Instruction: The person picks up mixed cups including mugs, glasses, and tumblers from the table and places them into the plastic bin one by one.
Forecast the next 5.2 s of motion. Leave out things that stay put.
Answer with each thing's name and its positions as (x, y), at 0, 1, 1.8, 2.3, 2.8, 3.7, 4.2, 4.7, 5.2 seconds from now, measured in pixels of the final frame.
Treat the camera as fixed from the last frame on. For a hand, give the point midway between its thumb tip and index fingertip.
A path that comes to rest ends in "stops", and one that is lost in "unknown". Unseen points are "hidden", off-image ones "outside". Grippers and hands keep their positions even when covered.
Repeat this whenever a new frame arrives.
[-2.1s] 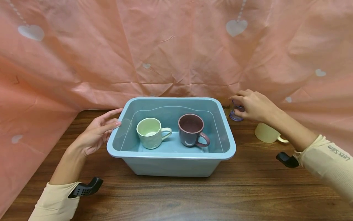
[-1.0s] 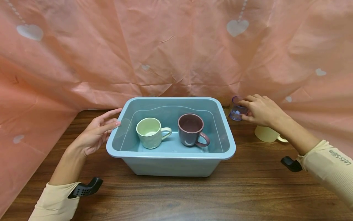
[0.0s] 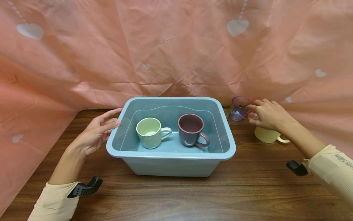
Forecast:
right hand: (251, 114) (258, 118) (263, 118) (265, 118) (266, 118) (270, 118) (273, 116) stops

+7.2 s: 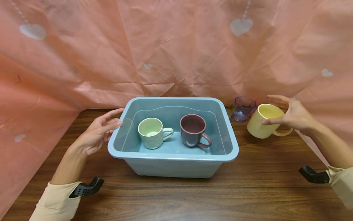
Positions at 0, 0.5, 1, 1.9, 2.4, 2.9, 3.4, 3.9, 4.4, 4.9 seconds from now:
yellow mug: (265, 121) (265, 119) (267, 116) (269, 114) (269, 111) (270, 109) (270, 106) (269, 102) (264, 100) (260, 101)
right hand: (268, 109) (267, 106) (269, 104) (271, 100) (272, 97) (274, 95) (275, 91) (275, 88) (271, 86) (267, 85)

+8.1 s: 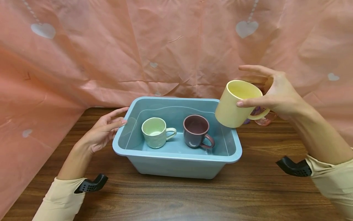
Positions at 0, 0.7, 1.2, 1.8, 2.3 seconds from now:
yellow mug: (239, 103) (231, 105) (228, 105) (224, 106) (223, 108)
right hand: (241, 86) (234, 88) (229, 89) (225, 90) (224, 91)

